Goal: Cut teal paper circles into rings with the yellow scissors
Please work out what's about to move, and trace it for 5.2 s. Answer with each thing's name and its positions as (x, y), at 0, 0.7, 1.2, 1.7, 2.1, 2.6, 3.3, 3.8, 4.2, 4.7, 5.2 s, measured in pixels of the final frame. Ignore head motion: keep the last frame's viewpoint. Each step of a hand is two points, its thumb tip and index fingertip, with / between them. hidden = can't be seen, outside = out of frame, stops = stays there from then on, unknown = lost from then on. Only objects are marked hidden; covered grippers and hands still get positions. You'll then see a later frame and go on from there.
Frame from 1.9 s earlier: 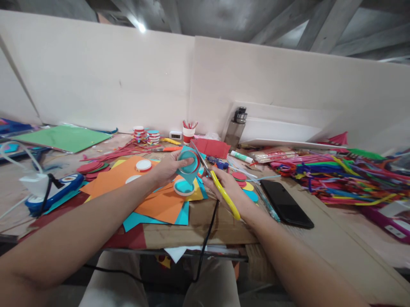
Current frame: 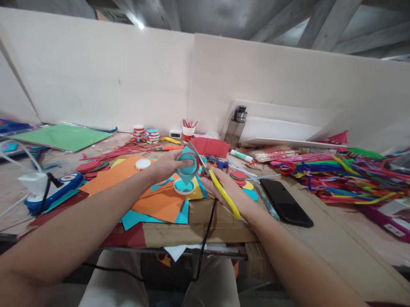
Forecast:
left hand: (195, 163)/(195, 161) (194, 164)/(194, 162) (194, 164)/(194, 163) (193, 167)/(192, 165) (192, 155)/(192, 156) (196, 156)/(192, 153) (199, 159)/(194, 155) (195, 159)/(190, 153) (196, 157)/(189, 152) (192, 154)/(188, 150) (195, 156)/(192, 153)
right hand: (198, 179)/(203, 181) (198, 179)/(206, 183) (199, 179)/(207, 184) (199, 180)/(210, 187) (201, 176)/(210, 181) (201, 175)/(204, 177) (203, 174)/(208, 179) stops

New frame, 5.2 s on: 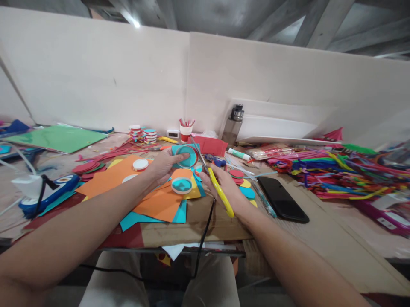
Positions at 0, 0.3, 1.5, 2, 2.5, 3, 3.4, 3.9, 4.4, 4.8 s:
teal paper piece with round disc: (186, 156) (185, 156) (192, 147) (186, 152) (186, 152) (185, 151) (184, 151) (183, 150) (185, 153) (185, 153)

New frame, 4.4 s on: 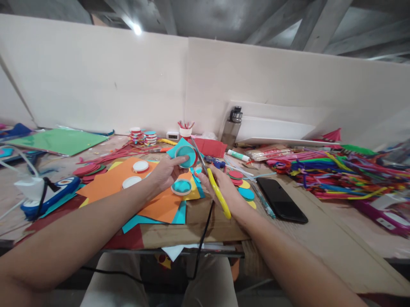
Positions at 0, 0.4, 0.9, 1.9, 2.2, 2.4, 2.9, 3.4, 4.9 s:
left hand: (191, 158)/(186, 155) (191, 157)/(187, 154) (191, 156)/(188, 154) (190, 156)/(188, 152) (190, 156)/(188, 152) (190, 156)/(188, 151) (190, 156)/(188, 152) (190, 156)/(189, 153) (184, 150)/(182, 148)

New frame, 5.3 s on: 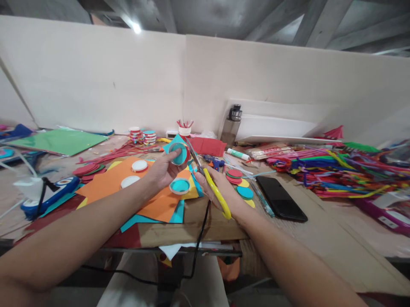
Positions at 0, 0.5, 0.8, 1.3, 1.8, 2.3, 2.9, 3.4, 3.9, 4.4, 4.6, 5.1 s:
left hand: (181, 149)/(180, 148) (186, 151)/(182, 149) (187, 151)/(183, 150) (186, 151)/(182, 150) (184, 154)/(184, 152) (187, 159)/(186, 156) (189, 158)/(185, 153) (191, 159)/(184, 155) (190, 160)/(184, 155) (189, 158)/(185, 153) (189, 159)/(184, 154) (190, 162)/(185, 155)

